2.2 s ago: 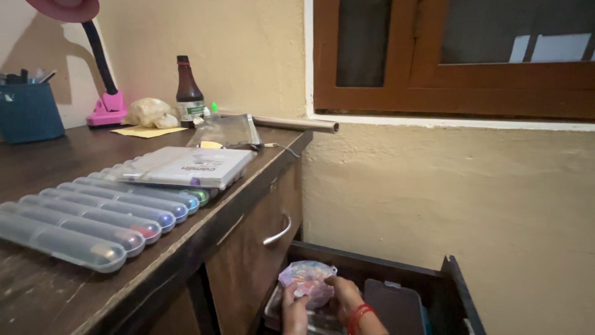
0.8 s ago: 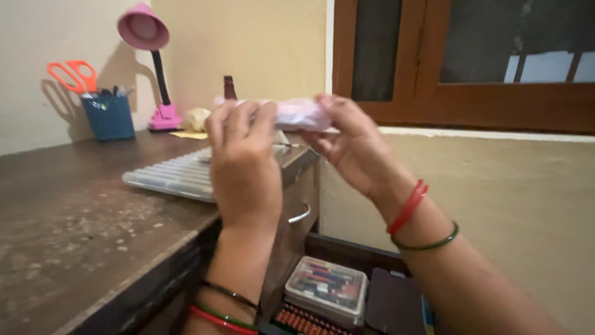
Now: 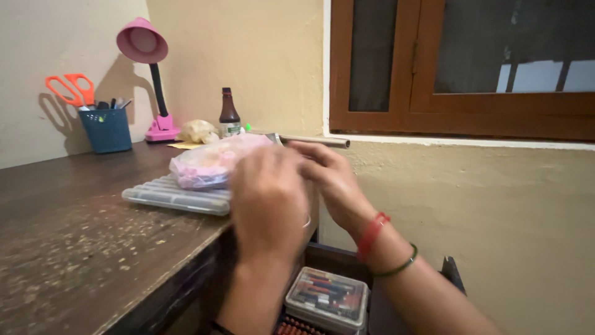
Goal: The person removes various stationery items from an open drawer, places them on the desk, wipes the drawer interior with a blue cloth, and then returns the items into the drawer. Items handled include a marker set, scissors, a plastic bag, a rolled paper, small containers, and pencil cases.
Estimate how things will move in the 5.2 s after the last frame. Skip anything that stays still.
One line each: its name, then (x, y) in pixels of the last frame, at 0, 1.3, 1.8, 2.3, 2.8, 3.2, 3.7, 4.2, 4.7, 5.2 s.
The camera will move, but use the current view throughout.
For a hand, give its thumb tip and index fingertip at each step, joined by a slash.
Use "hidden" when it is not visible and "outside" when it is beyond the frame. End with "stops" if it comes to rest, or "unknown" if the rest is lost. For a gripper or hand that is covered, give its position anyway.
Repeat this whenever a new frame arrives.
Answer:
cream pencil box with clear lid: (328, 298) (327, 298) (345, 278) (381, 286) (393, 308) (392, 306) (392, 280) (397, 187) (290, 87) (159, 117)
clear container with dark lid: (381, 314) (381, 314) (381, 314) (381, 314) (386, 319) (389, 323) (394, 328) (404, 239) (296, 156) (180, 183)
left hand: (292, 171)/(290, 161) (325, 297)/(321, 308) (337, 278)/(332, 280) (357, 269)/(363, 274) (373, 299)/(369, 292) (376, 300)/(378, 308) (372, 278)/(379, 282) (389, 178)/(398, 182) (277, 44)/(283, 66) (48, 75)/(86, 94)
right hand: (301, 166)/(294, 151) (357, 288)/(353, 298) (388, 277)/(380, 292) (422, 293)/(412, 297) (416, 327)/(416, 333) (412, 319)/(410, 324) (416, 294)/(415, 296) (459, 191)/(448, 191) (388, 72)/(367, 89) (222, 94)/(220, 114)

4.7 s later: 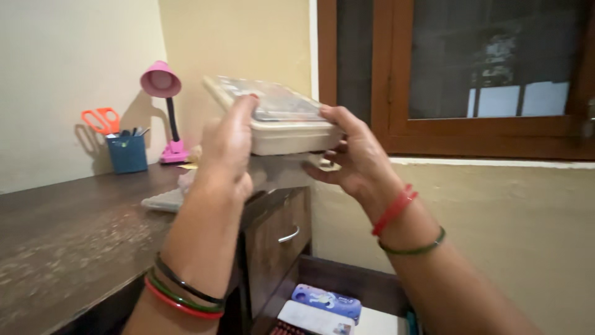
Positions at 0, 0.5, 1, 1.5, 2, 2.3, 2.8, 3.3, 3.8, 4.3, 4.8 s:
cream pencil box with clear lid: (277, 115) (176, 141) (101, 159) (113, 162) (108, 165) stops
clear container with dark lid: (281, 170) (188, 194) (133, 208) (147, 201) (109, 218) stops
white and pink pencil case: (316, 321) (316, 321) (316, 321) (316, 321) (316, 321) (316, 321) (316, 321) (329, 290) (329, 284) (331, 287) (327, 294)
blue astronaut pencil case: (326, 301) (326, 301) (326, 301) (326, 301) (326, 301) (326, 301) (326, 301) (326, 301) (326, 301) (326, 301) (341, 250)
left hand: (250, 96)/(260, 106) (117, 119)/(131, 127) (47, 127)/(38, 174) (74, 141)/(72, 183) (212, 177)/(142, 151) (295, 231)/(285, 213) (312, 294)/(314, 292) (313, 308)/(315, 312) (317, 308)/(317, 317) (320, 302)/(323, 299) (315, 303)/(318, 304)
right hand: (326, 110)/(321, 120) (218, 126)/(219, 138) (156, 136)/(153, 148) (169, 137)/(168, 151) (269, 166)/(255, 172) (324, 222)/(314, 226) (354, 279)/(350, 287) (345, 305)/(348, 314) (347, 292)/(347, 298) (362, 279)/(362, 291) (353, 288)/(350, 294)

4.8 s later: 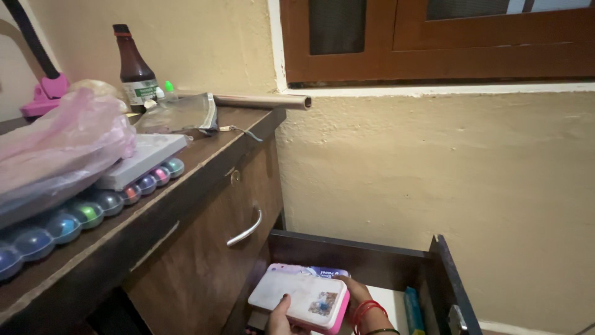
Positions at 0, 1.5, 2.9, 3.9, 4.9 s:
white and pink pencil case: (299, 298) hidden outside stops
blue astronaut pencil case: (318, 272) (359, 236) outside stops
black abacus with orange beads: hidden hidden hidden outside (316, 330)
left hand: (286, 295)/(291, 293) (324, 198)/(322, 187) (29, 333)/outside (292, 328)/(289, 321) (296, 322)/(285, 304)
right hand: (335, 276)/(330, 281) outside/(493, 235) (156, 234)/(202, 127) outside (322, 329)/outside

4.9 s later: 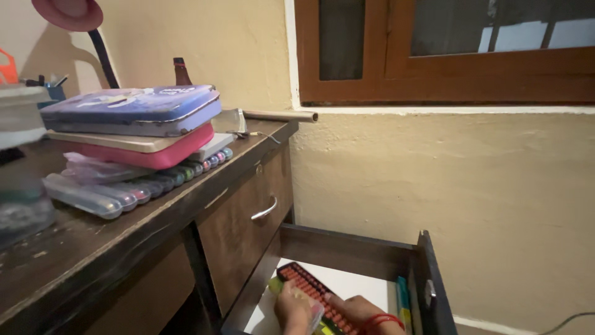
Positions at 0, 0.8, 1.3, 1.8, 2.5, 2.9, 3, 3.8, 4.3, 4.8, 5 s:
black abacus with orange beads: (321, 296) (384, 164) (289, 102) (262, 101) (228, 104) (237, 110) stops
yellow oil pastel box: (311, 315) (371, 205) (283, 135) (298, 136) (278, 125) hidden hidden hidden (246, 126) stops
small clear box with colorful contents: (310, 310) (315, 166) (274, 202) (254, 122) (251, 120) (239, 110) (237, 111) (239, 101) (248, 107) stops
left hand: (305, 295)/(295, 281) (308, 166)/(301, 159) (259, 193)/(276, 178) (243, 118)/(234, 96) (264, 117)/(223, 103) (264, 119)/(224, 109) (263, 118)/(226, 107) (273, 131)/(224, 109) (267, 123)/(227, 105) (298, 214)/(296, 199) (319, 256)/(314, 244)
right hand: (326, 295)/(333, 317) (403, 171)/(388, 187) (305, 98)/(296, 116) (273, 96)/(275, 107) (247, 93)/(255, 106) (245, 110)/(247, 111) (243, 112)/(247, 110) (252, 103)/(255, 102) (253, 110)/(252, 94) (318, 202)/(311, 200) (335, 245)/(328, 244)

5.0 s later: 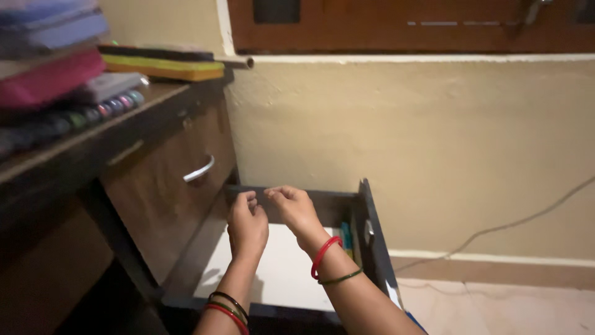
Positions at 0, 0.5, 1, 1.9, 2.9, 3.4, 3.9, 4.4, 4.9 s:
teal and gold pencil carton: (347, 240) (347, 240) (342, 239) (290, 220) (150, 56) (168, 77) (168, 77) hidden hidden
left hand: (258, 205)/(253, 195) (283, 246)/(276, 234) (282, 249)/(275, 240) (287, 218)/(281, 209) (204, 157)/(203, 145) (196, 150)/(197, 138) (327, 171)/(334, 164) (419, 225)/(423, 220) (435, 298)/(430, 288)
right hand: (273, 193)/(267, 193) (305, 241)/(306, 245) (323, 250)/(334, 242) (296, 204)/(296, 193) (167, 38)/(165, 48) (159, 35)/(167, 53) (355, 151)/(337, 163) (448, 218)/(428, 222) (466, 295)/(452, 297)

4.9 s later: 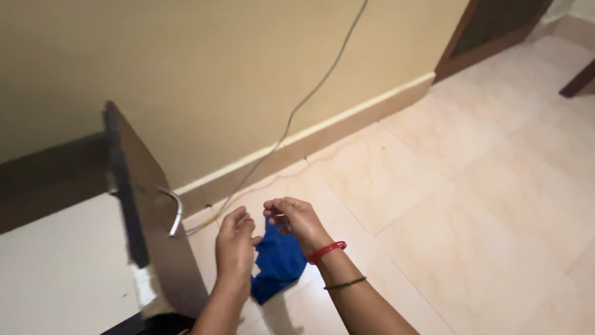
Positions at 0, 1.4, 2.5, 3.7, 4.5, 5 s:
blue cloth: (277, 261) (263, 223) outside outside outside outside
left hand: (248, 221)/(245, 209) (268, 241)/(232, 213) outside outside outside outside
right hand: (277, 201)/(267, 208) (273, 200)/(267, 201) outside outside outside outside

